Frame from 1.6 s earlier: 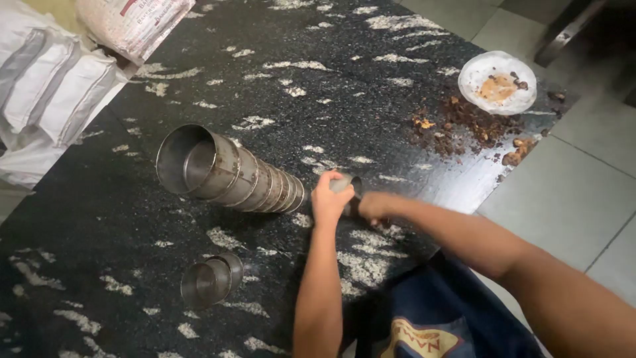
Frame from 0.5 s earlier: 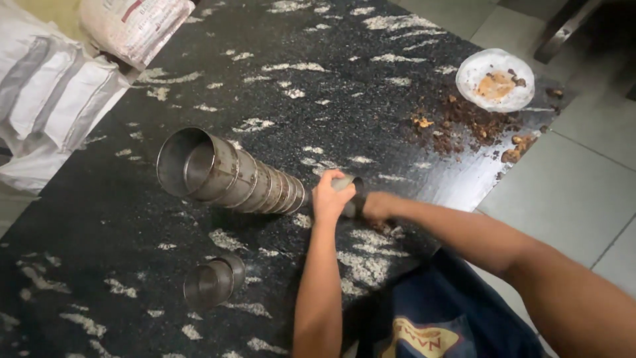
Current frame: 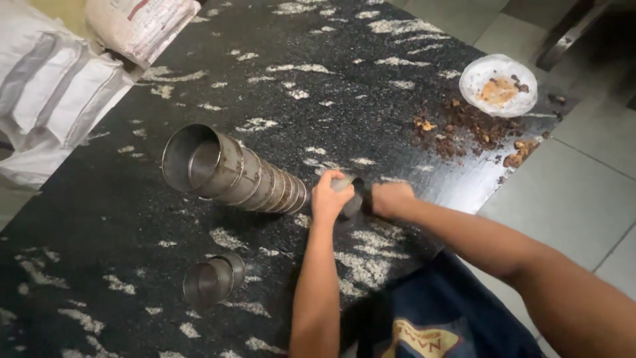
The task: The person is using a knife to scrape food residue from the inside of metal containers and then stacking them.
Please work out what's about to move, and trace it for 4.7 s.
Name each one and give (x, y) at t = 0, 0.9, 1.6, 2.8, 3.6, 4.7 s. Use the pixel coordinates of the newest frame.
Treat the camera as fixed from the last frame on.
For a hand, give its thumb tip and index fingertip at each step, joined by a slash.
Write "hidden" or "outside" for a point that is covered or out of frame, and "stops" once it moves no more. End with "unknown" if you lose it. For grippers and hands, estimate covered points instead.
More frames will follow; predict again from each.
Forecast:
left hand: (351, 187)/(340, 177) (353, 191)/(343, 179) (347, 202)/(333, 188) (354, 192)/(339, 183) (354, 192)/(342, 180) (354, 195)/(340, 186)
right hand: (368, 205)/(381, 201) (362, 222)/(376, 229) (371, 211)/(378, 202) (367, 214)/(374, 221) (372, 206)/(383, 205) (368, 210)/(378, 220)

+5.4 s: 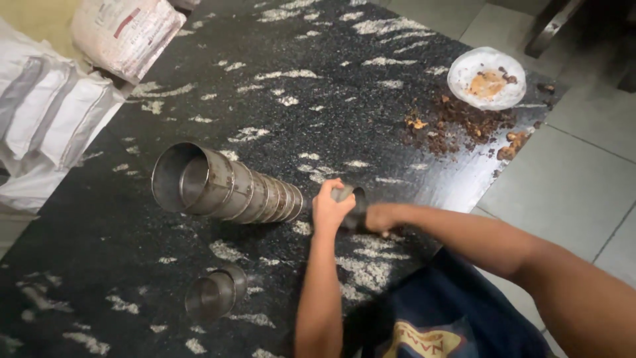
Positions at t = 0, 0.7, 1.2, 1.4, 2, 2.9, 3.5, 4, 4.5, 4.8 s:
small round metal tin: (351, 208) (350, 205) (349, 206) (350, 203) (348, 210) (352, 205) (343, 206) (346, 207) (334, 199) (331, 199)
black-handled knife: (367, 208) (372, 213) (365, 229) (369, 202) (364, 209) (369, 212) (362, 225) (370, 208) (354, 214) (381, 237)
left hand: (353, 195)/(339, 185) (351, 200)/(339, 187) (350, 202)/(338, 189) (350, 203)/(338, 189) (353, 205)/(340, 191) (353, 195)/(340, 185) (352, 203)/(334, 193) (349, 209)/(333, 195) (328, 193)/(314, 191) (320, 193)/(309, 192)
right hand: (371, 227)/(378, 231) (372, 216)/(377, 225) (366, 229)/(377, 229) (374, 207)/(386, 209) (370, 213)/(378, 212) (375, 218)/(382, 218) (365, 229)/(377, 228) (370, 212)/(383, 216) (371, 232)/(351, 208) (409, 243)/(378, 233)

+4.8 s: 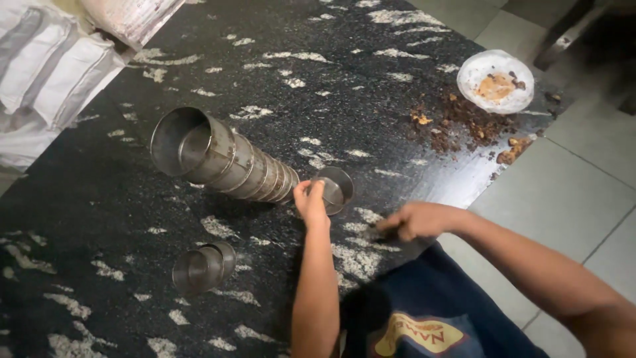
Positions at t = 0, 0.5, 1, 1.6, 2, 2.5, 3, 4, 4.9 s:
small round metal tin: (331, 190) (335, 179) (327, 186) (340, 194) (355, 192) (353, 204) (356, 196) (365, 203) (366, 227)
black-handled knife: (379, 232) (369, 219) (388, 187) (407, 187) (371, 203) (367, 216) (382, 210) (381, 223) (381, 242)
left hand: (320, 183)/(309, 181) (344, 190)/(326, 174) (330, 184)/(308, 171) (349, 206)/(325, 184) (347, 206)/(333, 186) (342, 203)/(329, 178) (354, 208)/(336, 189) (358, 215)/(345, 194) (363, 218)/(355, 202)
right hand: (407, 240)/(376, 227) (377, 232)/(365, 213) (389, 200)/(384, 184) (404, 198)/(409, 214) (373, 216)/(364, 205) (377, 233)/(352, 199) (380, 218)/(367, 187) (387, 238)/(363, 203) (389, 256)/(364, 225)

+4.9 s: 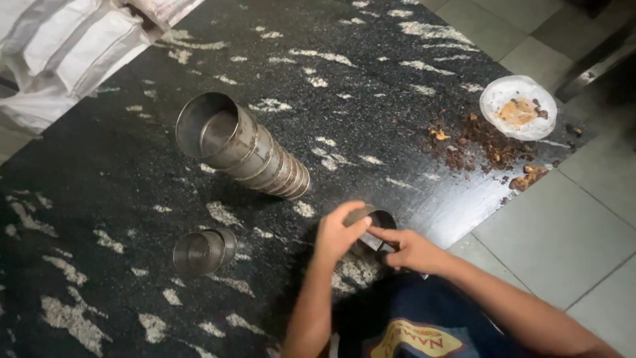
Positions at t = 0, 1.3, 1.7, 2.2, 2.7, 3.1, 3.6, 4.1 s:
small round metal tin: (370, 230) (362, 211) (368, 220) (333, 190) (354, 200) (358, 199) (369, 210) (371, 226)
black-handled knife: (383, 247) (394, 233) (382, 247) (390, 242) (391, 216) (386, 219) (385, 228) (383, 249)
left hand: (367, 221)/(362, 204) (366, 225)/(348, 193) (361, 217)/(357, 198) (331, 189)/(315, 175) (345, 204)/(325, 187) (357, 215)/(337, 195) (370, 224)/(356, 198) (375, 232)/(363, 192)
right hand: (389, 261)/(367, 229) (393, 237)/(381, 203) (395, 247)/(365, 230) (394, 252)/(397, 246) (400, 217)/(389, 215) (386, 204)/(372, 202) (380, 220)/(370, 203) (377, 242)/(370, 236)

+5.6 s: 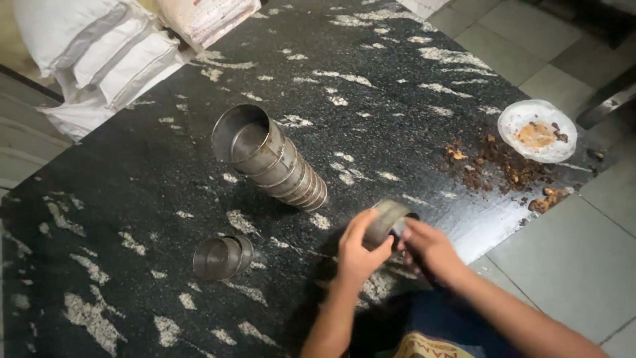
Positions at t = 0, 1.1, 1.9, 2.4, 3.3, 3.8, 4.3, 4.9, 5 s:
small round metal tin: (390, 226) (390, 216) (364, 192) (371, 202) (355, 189) (345, 190) (341, 254) (350, 283) (352, 265)
black-handled knife: (408, 246) (415, 242) (407, 254) (424, 205) (374, 213) (411, 189) (397, 233) (427, 196) (423, 199)
left hand: (389, 239)/(373, 211) (386, 230)/(371, 209) (363, 196)/(341, 174) (373, 216)/(359, 197) (355, 207)/(332, 186) (345, 210)/(317, 187) (352, 217)/(352, 183) (357, 229)/(357, 198) (356, 223)/(356, 193)
right hand: (406, 233)/(395, 225) (410, 225)/(400, 216) (425, 274)/(409, 242) (421, 225)/(426, 207) (394, 238)/(375, 207) (431, 221)/(420, 191) (402, 230)/(398, 228) (432, 206)/(436, 218) (418, 216)/(419, 222)

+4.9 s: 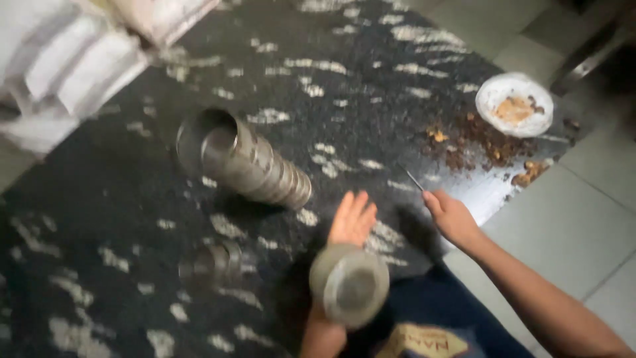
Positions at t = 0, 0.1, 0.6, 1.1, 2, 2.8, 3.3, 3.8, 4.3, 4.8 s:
small round metal tin: (349, 284) (349, 266) (349, 276) (342, 271) (340, 232) (356, 257) (349, 224) (355, 245) (339, 248) (337, 245)
black-handled knife: (419, 186) (416, 190) (398, 209) (378, 230) hidden (402, 191) (396, 242) (411, 211) (422, 186) (503, 184)
left hand: (352, 228)/(349, 195) (350, 223)/(348, 191) (350, 230)/(365, 199) (349, 216)/(360, 198) (361, 223)/(368, 206) (347, 219)/(361, 225) (339, 198)/(345, 190) (326, 239)/(330, 230) (336, 250)/(340, 241) (334, 215)/(339, 207)
right hand: (425, 196)/(430, 207) (412, 208)/(414, 213) (407, 208)/(418, 211) (389, 241)/(398, 235) (407, 234)/(413, 242) (402, 205)/(412, 211) (413, 238)/(418, 246) (409, 230)/(418, 233) (422, 196)/(425, 202) (511, 181)/(498, 205)

